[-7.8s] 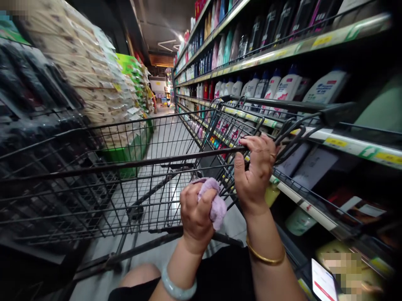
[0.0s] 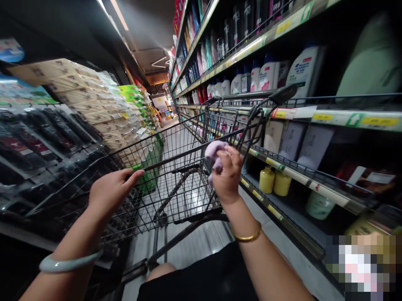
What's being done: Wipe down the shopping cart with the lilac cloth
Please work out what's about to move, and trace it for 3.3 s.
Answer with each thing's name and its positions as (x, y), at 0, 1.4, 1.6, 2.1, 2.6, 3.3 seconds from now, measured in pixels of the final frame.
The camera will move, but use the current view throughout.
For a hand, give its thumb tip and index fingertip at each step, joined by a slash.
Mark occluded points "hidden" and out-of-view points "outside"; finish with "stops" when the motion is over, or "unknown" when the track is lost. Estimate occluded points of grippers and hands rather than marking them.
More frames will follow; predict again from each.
lilac cloth: (215, 156) (207, 172) (209, 172) (192, 162) (207, 164) (190, 169)
black wire shopping cart: (173, 174) (177, 184) (175, 184) (175, 178) (174, 184) (158, 194)
left hand: (142, 173)/(135, 182) (194, 161)/(185, 169) (192, 161)/(185, 170) (184, 164)/(171, 179) (186, 162)/(174, 180) (182, 171)/(176, 182)
right hand: (217, 167)/(209, 156) (206, 166)/(211, 156) (206, 169)/(209, 158) (199, 169)/(196, 161) (205, 166)/(206, 160) (187, 179)/(189, 169)

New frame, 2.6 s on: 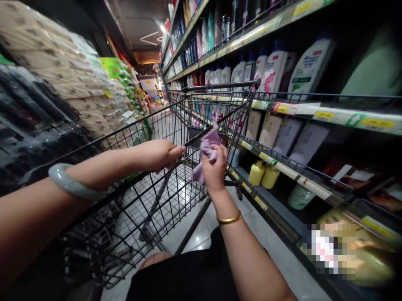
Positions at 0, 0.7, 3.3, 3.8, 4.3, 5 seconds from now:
lilac cloth: (207, 152) (190, 156) (206, 168) (199, 171) (198, 172) (194, 172)
black wire shopping cart: (170, 171) (151, 181) hidden hidden hidden (164, 168)
left hand: (185, 148)/(170, 167) (179, 158)/(172, 169) unknown
right hand: (204, 154)/(205, 148) (185, 166)/(189, 156) (202, 163)/(207, 157) (198, 163)/(203, 158) (195, 163)/(199, 158) (193, 163)/(196, 156)

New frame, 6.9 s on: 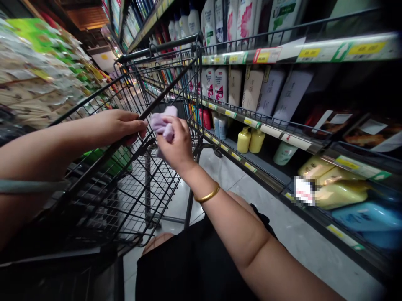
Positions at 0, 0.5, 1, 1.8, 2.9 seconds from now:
lilac cloth: (163, 125) (166, 130) (171, 134) (149, 145) (168, 152)
right hand: (163, 134)/(162, 121) (164, 133)/(163, 120) (169, 136)/(171, 124) (150, 150)/(151, 135) (167, 148)/(169, 144)

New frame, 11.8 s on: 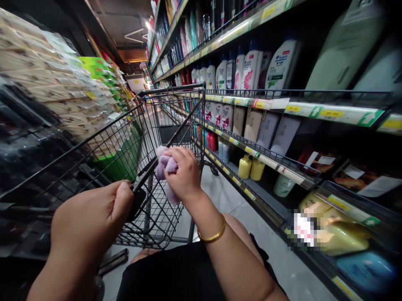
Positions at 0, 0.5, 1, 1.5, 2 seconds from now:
left hand: (126, 183)/(117, 213) (140, 194)/(125, 211) (138, 186)/(133, 203) (146, 175)/(134, 196) (148, 174)/(137, 194)
right hand: (169, 165)/(163, 160) (169, 165)/(167, 159) (166, 162)/(165, 156) (172, 165)/(171, 156) (166, 165)/(162, 158)

